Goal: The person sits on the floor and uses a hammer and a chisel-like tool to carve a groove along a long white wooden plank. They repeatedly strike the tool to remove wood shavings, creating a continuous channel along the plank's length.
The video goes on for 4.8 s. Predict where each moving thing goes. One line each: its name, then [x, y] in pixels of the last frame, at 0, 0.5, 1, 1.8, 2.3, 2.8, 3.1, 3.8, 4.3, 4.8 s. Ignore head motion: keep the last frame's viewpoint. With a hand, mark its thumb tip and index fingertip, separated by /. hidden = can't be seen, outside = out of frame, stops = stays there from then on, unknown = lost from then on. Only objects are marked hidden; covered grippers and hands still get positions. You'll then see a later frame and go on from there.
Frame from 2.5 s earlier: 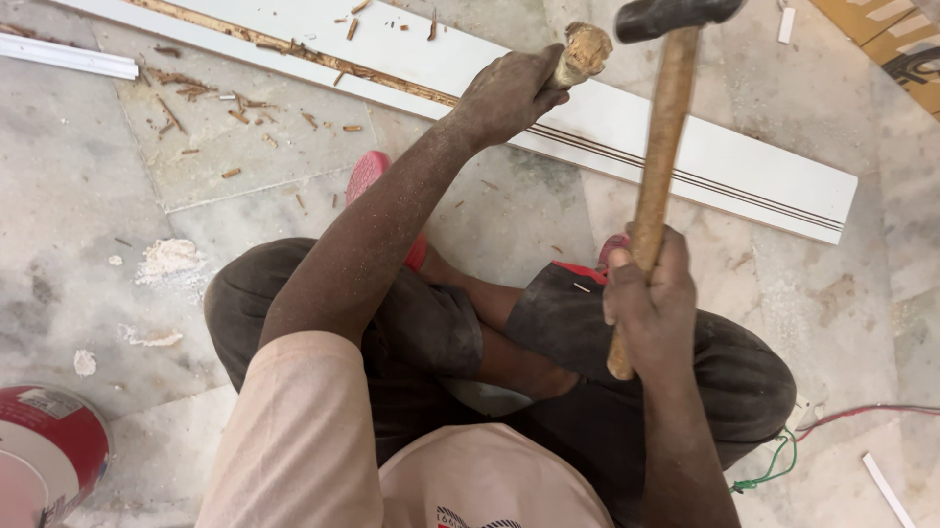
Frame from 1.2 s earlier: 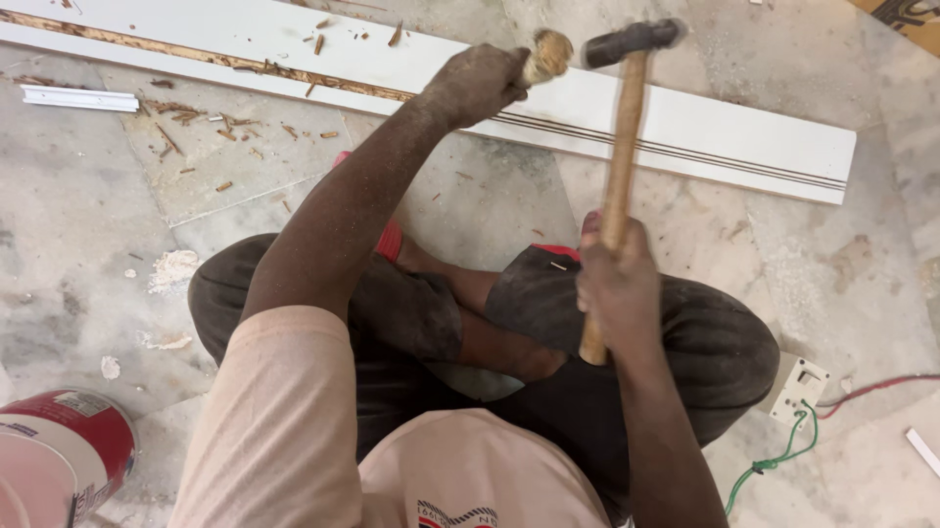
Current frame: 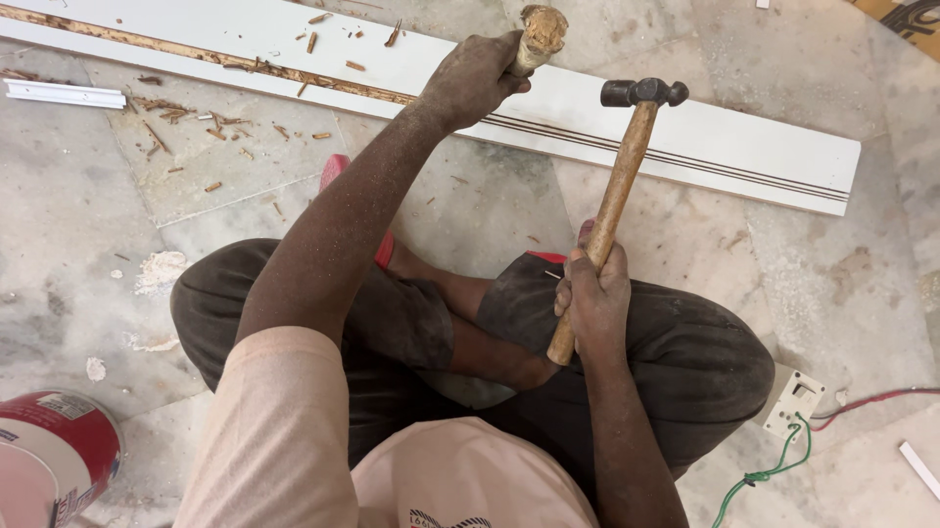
ball-peen hammer with wooden handle: [620, 183] [615, 180] [612, 175] [607, 175] [607, 173] [617, 161] [610, 151] [613, 161] [618, 176] [737, 181]
chisel with worn wooden handle: [514, 66] [514, 69] [520, 71] [523, 74] [523, 79] [527, 77] [527, 83] [529, 75] [528, 86] [528, 72]
left hand: [532, 81]/[522, 59] [531, 83]/[529, 50] [537, 83]/[530, 52] [543, 87]/[535, 65] [541, 94]/[546, 56] [546, 92]/[545, 54] [546, 97]/[551, 63] [547, 87]/[547, 50] [539, 99]/[542, 73] [538, 86]/[535, 62]
right hand: [577, 251]/[580, 236] [573, 249]/[579, 230] [571, 246]/[579, 226] [569, 247]/[574, 233] [570, 249]/[572, 239] [574, 249]/[579, 234] [572, 247]/[585, 230] [602, 253]/[612, 234] [594, 252]/[604, 240] [656, 247]/[663, 238]

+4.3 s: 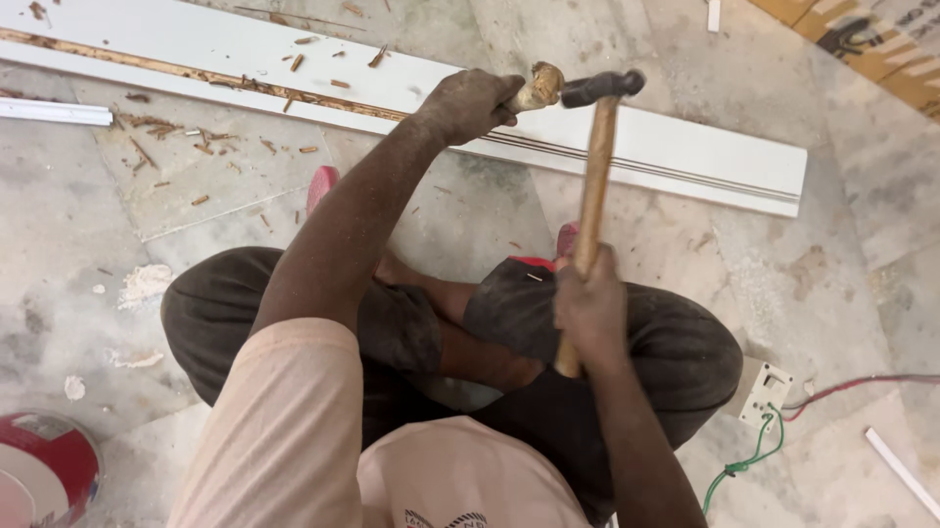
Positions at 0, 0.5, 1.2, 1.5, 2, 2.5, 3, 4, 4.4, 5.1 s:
ball-peen hammer with wooden handle: [595, 188] [702, 190] [673, 184] [662, 184] [664, 179] [647, 174] [643, 172] [833, 306] [811, 187] [600, 209]
chisel with worn wooden handle: [507, 106] [507, 94] [510, 105] [514, 101] [513, 106] [509, 98] [519, 109] [516, 104] [511, 113] [488, 138]
left hand: [518, 118]/[520, 94] [516, 106]/[513, 84] [524, 117]/[516, 96] [530, 114]/[525, 93] [528, 118]/[527, 79] [527, 111]/[520, 91] [535, 119]/[531, 95] [532, 118]/[527, 93] [525, 126]/[521, 103] [497, 136]/[500, 132]
right hand: [576, 259]/[584, 248] [632, 253]/[638, 244] [609, 254]/[616, 243] [604, 257]/[609, 245] [605, 254]/[611, 241] [597, 254]/[603, 241] [597, 250]/[602, 239] [638, 272]/[665, 242] [678, 249]/[700, 238] [571, 258]/[573, 255]

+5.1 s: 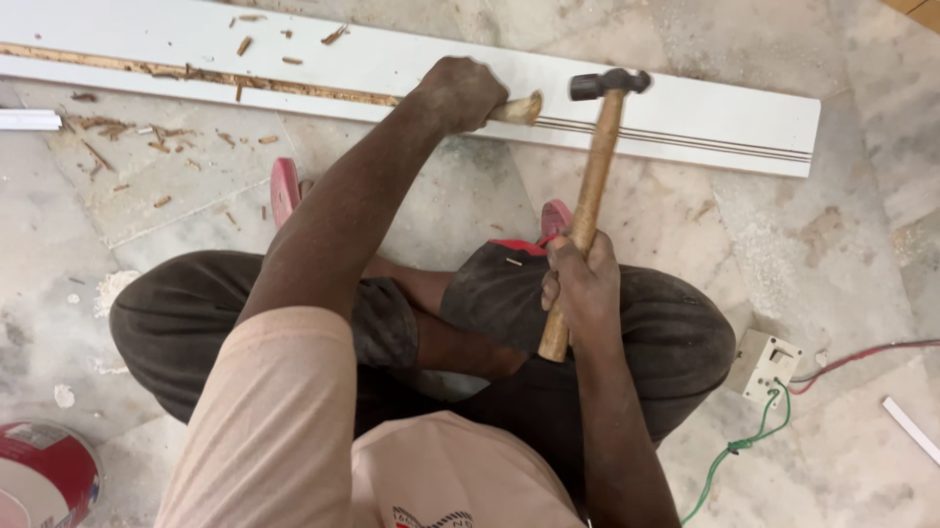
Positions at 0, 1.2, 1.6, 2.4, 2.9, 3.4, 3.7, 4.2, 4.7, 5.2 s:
ball-peen hammer with wooden handle: [593, 183] [601, 165] [626, 157] [641, 165] [599, 184] [610, 164] [601, 173] [594, 169] [590, 169] [589, 162]
chisel with worn wooden handle: [477, 109] [465, 77] [505, 107] [518, 107] [506, 111] [470, 93] [416, 48] [486, 73] [492, 75] [492, 79]
left hand: [487, 106]/[490, 101] [491, 85]/[466, 73] [517, 104]/[521, 99] [528, 109]/[532, 103] [517, 112]/[521, 110] [477, 91]/[480, 86] [429, 51]/[430, 38] [512, 81]/[499, 54] [517, 81]/[509, 55] [517, 87]/[505, 69]
right hand: [563, 237]/[565, 234] [568, 235]/[566, 232] [579, 229]/[581, 220] [577, 236]/[583, 225] [566, 244]/[571, 233] [565, 243]/[568, 233] [564, 240]/[566, 228] [556, 238]/[556, 227] stops

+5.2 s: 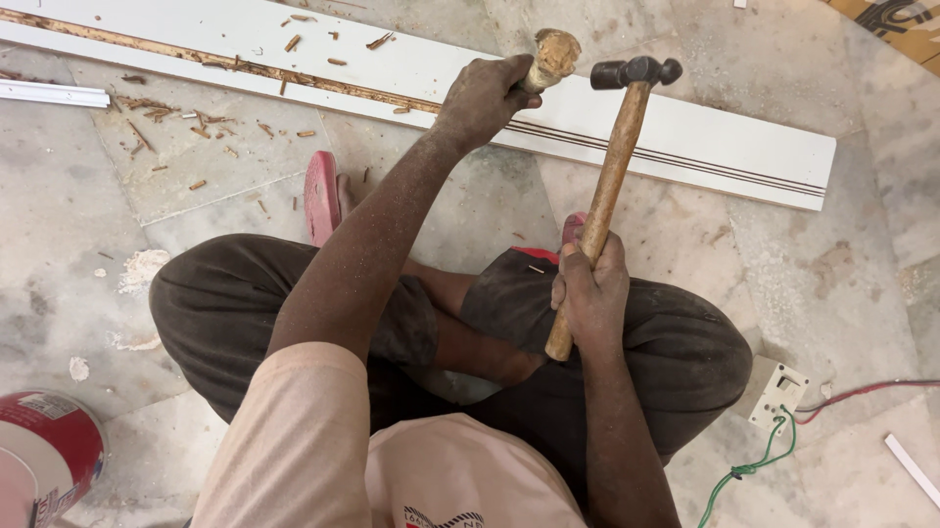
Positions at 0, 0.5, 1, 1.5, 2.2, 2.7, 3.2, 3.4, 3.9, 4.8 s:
ball-peen hammer with wooden handle: [611, 172] [600, 158] [762, 160] [712, 158] [646, 186] [645, 178] [640, 177] [639, 177] [635, 177] [845, 201]
chisel with worn wooden handle: [519, 88] [517, 87] [518, 89] [519, 91] [466, 74] [535, 86] [539, 93] stops
left hand: [542, 96]/[531, 79] [540, 99]/[524, 84] [539, 96]/[526, 77] [538, 106]/[523, 90] [486, 74]/[486, 75] [556, 95]/[550, 67] [559, 103]/[552, 75] [558, 106]/[553, 77] stops
right hand: [570, 245]/[574, 231] [559, 249]/[572, 230] [657, 274]/[679, 238] [638, 241]/[650, 230] [600, 249]/[602, 240] [597, 242]/[599, 235] [595, 242]/[598, 237] [592, 242]/[596, 238] [593, 241]/[596, 236] [697, 297]/[731, 261]

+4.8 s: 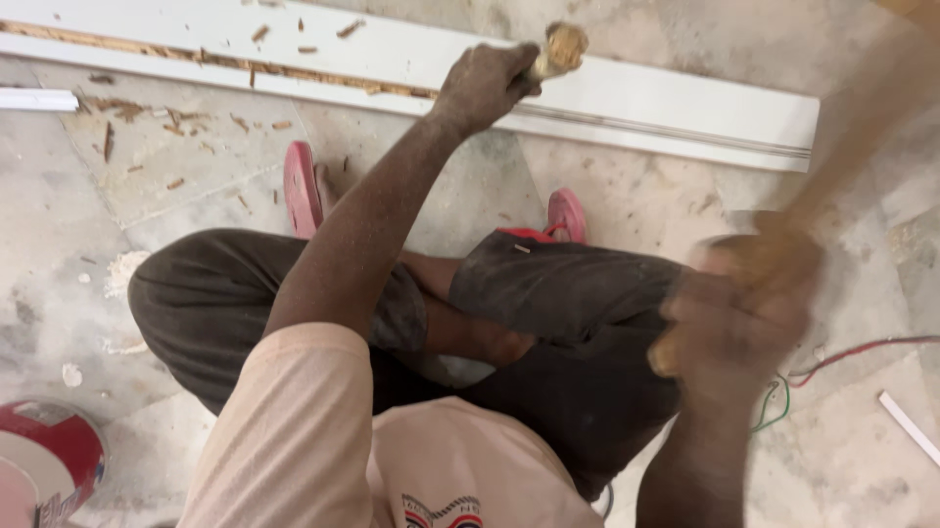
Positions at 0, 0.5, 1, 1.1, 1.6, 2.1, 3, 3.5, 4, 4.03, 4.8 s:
ball-peen hammer with wooden handle: [830, 169] [750, 138] [679, 144] [713, 146] [639, 180] [576, 155] [560, 197] [644, 169] [663, 142] [656, 142] [663, 155]
chisel with worn wooden handle: [523, 76] [514, 74] [529, 85] [531, 85] [457, 50] [393, 92] [445, 69] [543, 81] [556, 90] [557, 86] [537, 113]
left hand: [540, 87]/[531, 62] [531, 91]/[524, 71] [536, 100]/[538, 77] [534, 101]/[538, 79] [472, 61]/[475, 50] [425, 89]/[407, 73] [476, 73]/[464, 43] [571, 106]/[568, 43] [573, 106]/[580, 39] [575, 105]/[580, 38] [579, 122]/[569, 100]
right hand: [682, 275]/[715, 236] [653, 237]/[670, 216] [616, 228]/[623, 214] [612, 231]/[621, 216] [599, 233]/[597, 226] [573, 207]/[561, 214] [561, 226]/[550, 217] [622, 201]/[615, 210] [617, 200]/[627, 189] [613, 200]/[623, 186] [592, 224]/[603, 215]

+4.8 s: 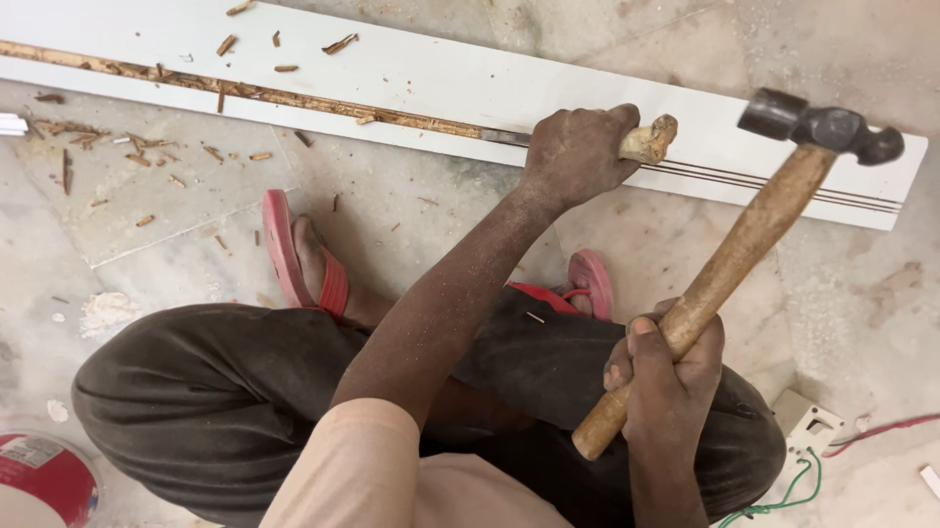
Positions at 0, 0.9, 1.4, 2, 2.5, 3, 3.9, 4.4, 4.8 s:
ball-peen hammer with wooden handle: [742, 252] [732, 257] [678, 266] [741, 268] [690, 254] [673, 265] outside [757, 318] [645, 248]
chisel with worn wooden handle: [585, 142] [578, 148] [563, 142] [572, 140] [561, 143] [566, 142] [365, 18] [405, 72] [404, 50]
left hand: [636, 160]/[627, 129] [627, 167]/[617, 142] [617, 164]/[609, 131] [619, 158]/[614, 124] [614, 165]/[606, 132] [611, 165]/[606, 138] outside [470, 95]/[460, 17] [477, 75]/[452, 32]
right hand: [635, 322]/[651, 310] [632, 328]/[647, 313] [632, 330]/[643, 311] [653, 330]/[671, 308] [631, 329]/[642, 313] [623, 330]/[631, 317] outside [679, 373]/[686, 359] [603, 298]/[607, 295]

